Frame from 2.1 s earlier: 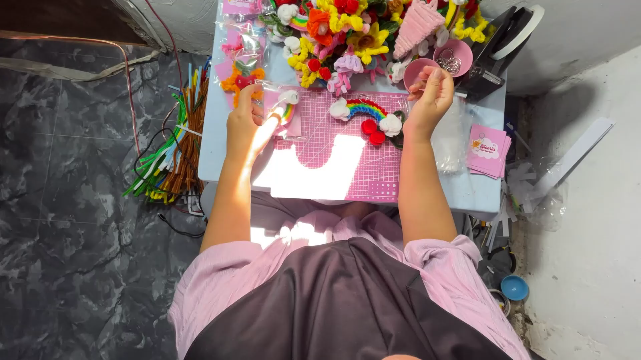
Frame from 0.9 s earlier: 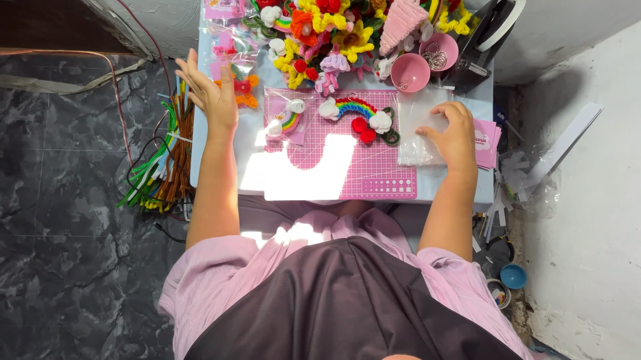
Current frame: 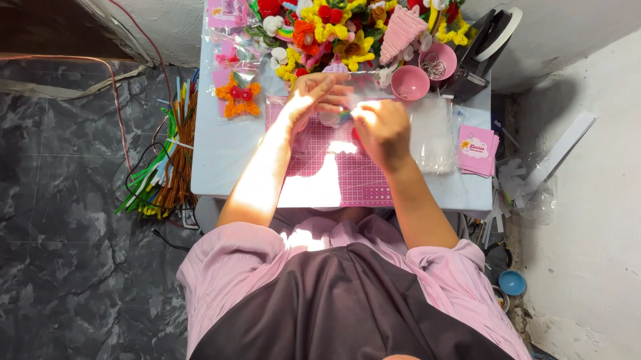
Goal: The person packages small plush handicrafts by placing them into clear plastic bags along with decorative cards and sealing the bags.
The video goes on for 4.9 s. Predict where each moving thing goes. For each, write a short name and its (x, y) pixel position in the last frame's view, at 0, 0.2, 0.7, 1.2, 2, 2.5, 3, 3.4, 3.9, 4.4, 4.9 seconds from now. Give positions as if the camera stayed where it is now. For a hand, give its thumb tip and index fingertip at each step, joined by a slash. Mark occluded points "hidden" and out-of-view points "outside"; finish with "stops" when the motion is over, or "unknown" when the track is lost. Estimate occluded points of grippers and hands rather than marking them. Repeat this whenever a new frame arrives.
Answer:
bagged plush rainbow with pink card: (276, 112) (276, 112) (276, 112) (282, 117) (289, 122) (288, 124) (273, 9) (279, 11) (275, 7) stops
bagged blue and pink plush: (236, 54) (236, 54) (236, 54) (236, 54) (236, 54) (236, 54) hidden hidden hidden hidden (249, 46)
clear plastic bag: (353, 92) (340, 107) (354, 99) (344, 93) (357, 86) stops
left hand: (334, 75)/(347, 75) (332, 80)/(337, 72) (348, 99)/(349, 82) (319, 81)/(323, 74) (294, 135)/(279, 126) (282, 131)/(273, 108) (253, 13)/outside (243, 26)/(239, 26) (250, 53)/(241, 61) (264, 57)/(259, 41) (261, 50)/(257, 38)
right hand: (359, 109)/(360, 118) (342, 115)/(345, 123) (362, 98)/(365, 82) (371, 87)/(369, 93) (380, 81)/(379, 86) (391, 80)/(385, 84) (391, 84)/(381, 86) stops

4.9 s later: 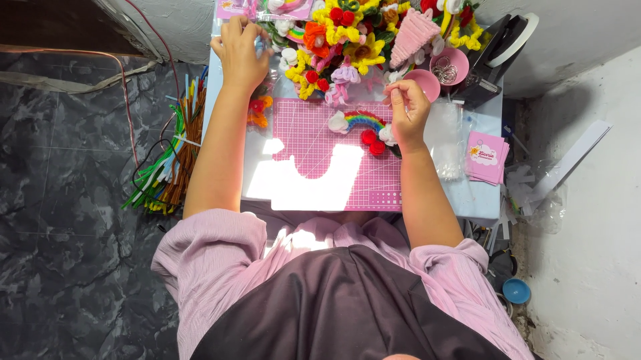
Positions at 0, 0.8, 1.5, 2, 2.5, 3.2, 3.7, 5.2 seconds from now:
bagged orange plush butterfly: (257, 110) (257, 110) (257, 110) (257, 110) (250, 78) (256, 75) stops
bagged blue and pink plush: (256, 46) (251, 47) (245, 49) (245, 49) (239, 42) stops
clear plastic bag: (366, 91) (368, 92) (374, 92) (377, 90) (375, 89) (370, 109) (358, 102) (347, 104)
pastel plush rainbow with white clouds: (285, 56) (280, 55) (364, 40) (369, 37) (369, 37) (369, 37) (369, 37) (398, 72)
left hand: (268, 50)/(264, 38) (285, 57)/(274, 39) (369, 34)/(357, 26) (269, 120)/(235, 37) (272, 105)/(251, 48) (306, 56)/(289, 24) (355, 94)/(353, 85) (346, 98)/(344, 82)
right hand: (396, 88)/(387, 90) (398, 87)/(390, 90) (413, 85)/(405, 85) (410, 83)/(403, 83) (409, 82)/(401, 83) (398, 88)/(391, 92) (373, 95)/(377, 95) (401, 70)/(414, 52)

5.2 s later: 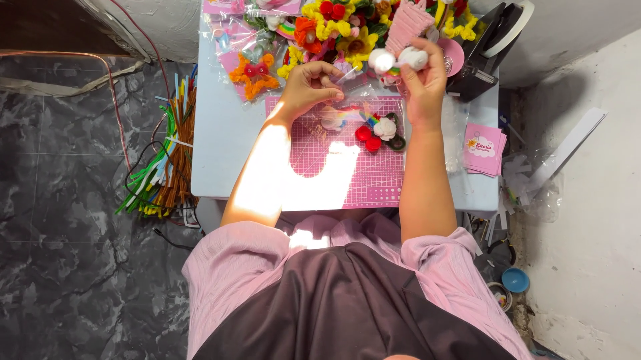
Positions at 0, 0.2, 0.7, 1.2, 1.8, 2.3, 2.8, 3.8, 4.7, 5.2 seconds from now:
clear plastic bag: (346, 100) (345, 104) (346, 104) (347, 105) (347, 112) (354, 108) (352, 110) (356, 83) (357, 80) (355, 90)
pastel plush rainbow with white clouds: (397, 65) (416, 62) (409, 74) (398, 82) (367, 89) (363, 89) (353, 108) (352, 84) (345, 81) (353, 82)
left hand: (344, 94)/(341, 77) (345, 93)/(342, 85) (345, 94)/(342, 83) (346, 97)/(344, 84) (351, 106)/(352, 87) (352, 100)/(354, 82) (350, 86)/(350, 76) (345, 80)/(345, 64) (337, 72)/(339, 48) (344, 82)/(344, 65)
right hand: (400, 63)/(413, 44) (424, 60)/(435, 51) (411, 71)/(425, 49) (399, 75)/(407, 48) (366, 88)/(387, 70) (375, 81)/(386, 59) (375, 81)/(361, 91) (380, 74)/(376, 76) (379, 84)/(371, 75) (368, 89)/(362, 71)

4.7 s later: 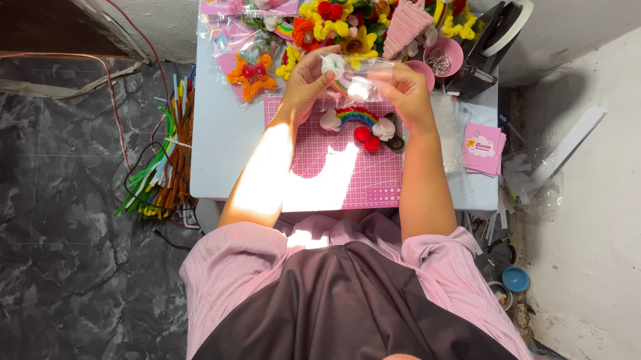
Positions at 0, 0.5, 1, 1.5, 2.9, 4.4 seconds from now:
clear plastic bag: (356, 80) (353, 90) (356, 94) (355, 96) (345, 75) (352, 96)
pastel plush rainbow with white clouds: (344, 81) (351, 82) (352, 96) (346, 97) (351, 80) (343, 99)
left hand: (335, 72)/(337, 48) (342, 82)/(343, 65) (350, 95)/(350, 71) (347, 90)/(349, 70) (305, 50)/(337, 44) (349, 92)/(351, 75)
right hand: (378, 84)/(370, 74) (367, 89)/(360, 71) (365, 86)/(360, 76) (365, 95)/(358, 80) (376, 86)/(370, 80) (365, 93)/(360, 80)

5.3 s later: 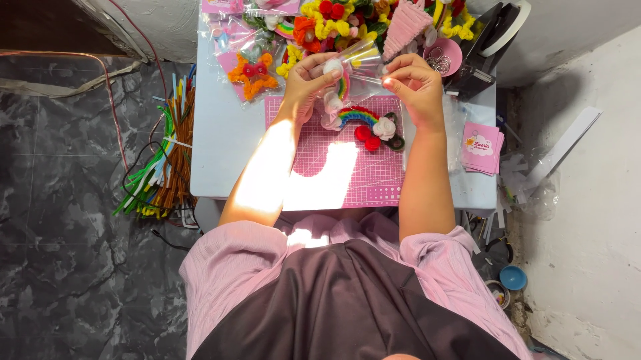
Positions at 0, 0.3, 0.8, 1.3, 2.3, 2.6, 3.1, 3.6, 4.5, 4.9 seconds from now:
pink logo card: (480, 147) (480, 147) (480, 142) (516, 74) (396, 64) (381, 72) (368, 77) (374, 76) (370, 75) (366, 77)
left hand: (340, 73)/(336, 55) (339, 75)/(337, 56) (338, 75)/(336, 52) (336, 78)/(336, 52) (339, 73)/(333, 50) (343, 81)/(337, 52) (343, 81)/(340, 50) (344, 83)/(341, 46) (347, 87)/(337, 54) (344, 77)/(323, 44)
right hand: (382, 80)/(385, 79) (482, 98)/(489, 83) (479, 142)/(492, 122) (538, 83)/(545, 91) (412, 71)/(419, 76) (397, 79)/(406, 76) (382, 85)/(395, 89) (389, 81)/(405, 91) (383, 85)/(396, 89) (378, 86)/(394, 94)

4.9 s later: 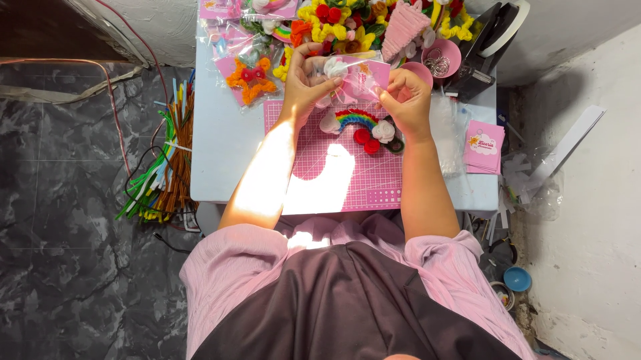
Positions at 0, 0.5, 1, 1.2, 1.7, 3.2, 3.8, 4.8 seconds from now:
pastel plush rainbow with white clouds: (333, 84) (333, 86) (336, 89) (334, 87) (334, 99) (343, 81) (356, 76) (345, 88)
left hand: (342, 80)/(320, 48) (343, 84)/(333, 63) (345, 86)/(334, 66) (339, 81)/(326, 49) (344, 96)/(337, 53) (344, 100)/(338, 62) (342, 85)/(332, 62) (349, 100)/(344, 70)
right hand: (376, 89)/(392, 96) (383, 88)/(398, 96) (384, 90)/(394, 98) (378, 89)/(388, 93) (369, 99)/(377, 100) (377, 80)/(379, 82) (385, 77)/(387, 76) (373, 88)/(376, 81)

